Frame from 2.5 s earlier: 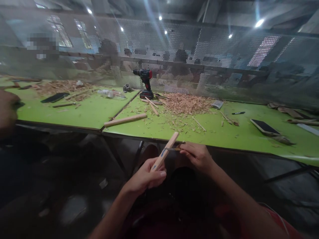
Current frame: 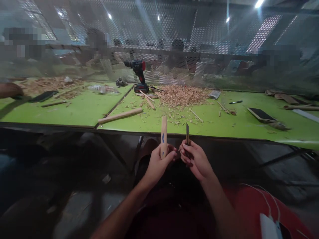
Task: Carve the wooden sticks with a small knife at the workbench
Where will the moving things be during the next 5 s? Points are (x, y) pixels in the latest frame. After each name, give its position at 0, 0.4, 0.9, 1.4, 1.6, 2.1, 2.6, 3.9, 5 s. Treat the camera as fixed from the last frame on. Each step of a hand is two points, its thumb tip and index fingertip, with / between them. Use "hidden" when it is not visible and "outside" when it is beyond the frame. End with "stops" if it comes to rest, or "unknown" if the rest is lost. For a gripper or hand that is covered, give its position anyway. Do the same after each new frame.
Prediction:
wooden stick with blue marks: (164, 137) (153, 147) (159, 144) (157, 143) (158, 144) (170, 146) (172, 153) (169, 151) (167, 152)
small carving knife: (188, 137) (183, 146) (180, 149) (186, 151) (198, 147) (197, 160) (186, 162) (181, 163) (181, 167)
left hand: (176, 151)/(173, 150) (163, 157)/(159, 161) (170, 157)/(166, 159) (170, 157)/(165, 158) (170, 158)/(165, 159) (179, 165)/(174, 164) (178, 168)/(173, 170) (173, 167)/(173, 165) (171, 166)/(171, 165)
right hand: (182, 144)/(182, 145) (176, 151)/(176, 152) (172, 157)/(173, 156) (175, 155)/(175, 153) (187, 149)/(187, 148) (188, 162)/(185, 161) (180, 165)/(182, 168) (176, 164)/(176, 165) (174, 166)/(174, 167)

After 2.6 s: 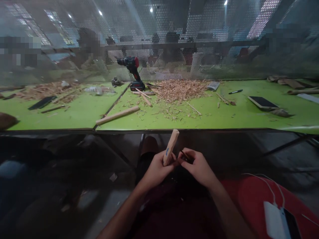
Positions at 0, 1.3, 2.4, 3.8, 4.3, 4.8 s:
wooden stick with blue marks: (170, 147) (168, 146) (166, 147) (164, 150) stops
small carving knife: (185, 155) (181, 157) (181, 160) (178, 160) (179, 162) (178, 164)
left hand: (177, 162)/(173, 164) (172, 161)/(172, 160) (171, 161)/(171, 159) (168, 163)/(168, 161) (168, 161)/(167, 161) (166, 161)/(166, 160)
right hand: (179, 159)/(181, 162) (176, 158)/(176, 159) (174, 160)/(174, 161) (171, 160)/(170, 161) (171, 160)/(169, 160) (170, 163)/(168, 160)

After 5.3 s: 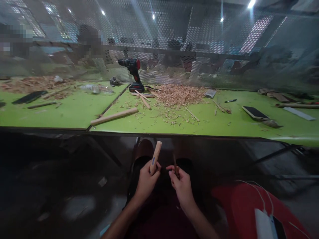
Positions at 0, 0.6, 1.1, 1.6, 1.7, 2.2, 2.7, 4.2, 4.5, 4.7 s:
wooden stick with blue marks: (156, 158) (148, 119) (157, 90) (142, 92) (146, 92) (162, 113) (171, 129) (164, 132) stops
small carving knife: (175, 166) (179, 168) (179, 171) (188, 167) (187, 168) (189, 157) (171, 141) (169, 140) (169, 140) (168, 137)
left hand: (160, 170)/(160, 168) (155, 133)/(146, 138) (158, 107)/(154, 102) (155, 107)/(149, 108) (154, 106)/(149, 108) (160, 125)/(153, 127) (177, 145)/(176, 142) (173, 144)/(168, 146) unknown
right hand: (169, 169)/(167, 169) (172, 172)/(170, 172) (172, 173)/(171, 174) (182, 167)/(180, 169) (181, 169)/(179, 170) (187, 160)/(183, 160) (176, 141)/(174, 142) (170, 137)/(173, 140) (170, 127)/(172, 135) (169, 125)/(172, 133)

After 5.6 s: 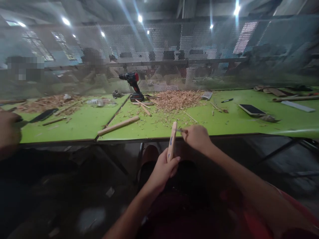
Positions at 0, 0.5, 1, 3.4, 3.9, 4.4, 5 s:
wooden stick with blue marks: (171, 142) (165, 139) (172, 145) (163, 147) (167, 151) (170, 155) (162, 146)
small carving knife: (182, 131) (171, 145) (182, 116) (188, 114) (171, 137) (190, 111) hidden
left hand: (183, 157)/(175, 157) (175, 149)/(169, 154) (176, 157)/(168, 161) (167, 159)/(163, 168) unknown
right hand: (183, 130)/(186, 134) (175, 135)/(177, 140) (186, 119)/(186, 121) (189, 116)/(192, 118) (178, 133)/(177, 135) (193, 112)/(197, 114) unknown

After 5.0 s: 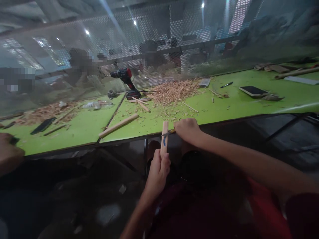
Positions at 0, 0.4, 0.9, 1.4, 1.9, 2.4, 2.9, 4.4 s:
wooden stick with blue marks: (164, 139) (176, 150) (170, 146) (174, 149) (171, 146) (177, 153) (173, 149) (179, 154)
small carving knife: hidden hidden (176, 138) (177, 139) (177, 141) (182, 119) (178, 146) (190, 114)
left hand: (168, 152)/(167, 161) (174, 160)/(172, 171) (174, 160)/(173, 168) (176, 163)/(171, 172) (174, 162)/(174, 169) (179, 169)/(176, 178) (175, 164)/(176, 174) (182, 166)/(179, 175)

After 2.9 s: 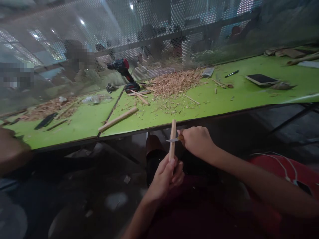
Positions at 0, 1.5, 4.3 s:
wooden stick with blue marks: (172, 142) (179, 147) (181, 150)
small carving knife: (178, 139) (191, 106) (192, 110)
left hand: (174, 157)/(175, 167) (182, 159)/(179, 168) (188, 164)/(182, 172)
right hand: (181, 130)/(185, 136) (194, 109)/(194, 111) (192, 112)/(194, 114)

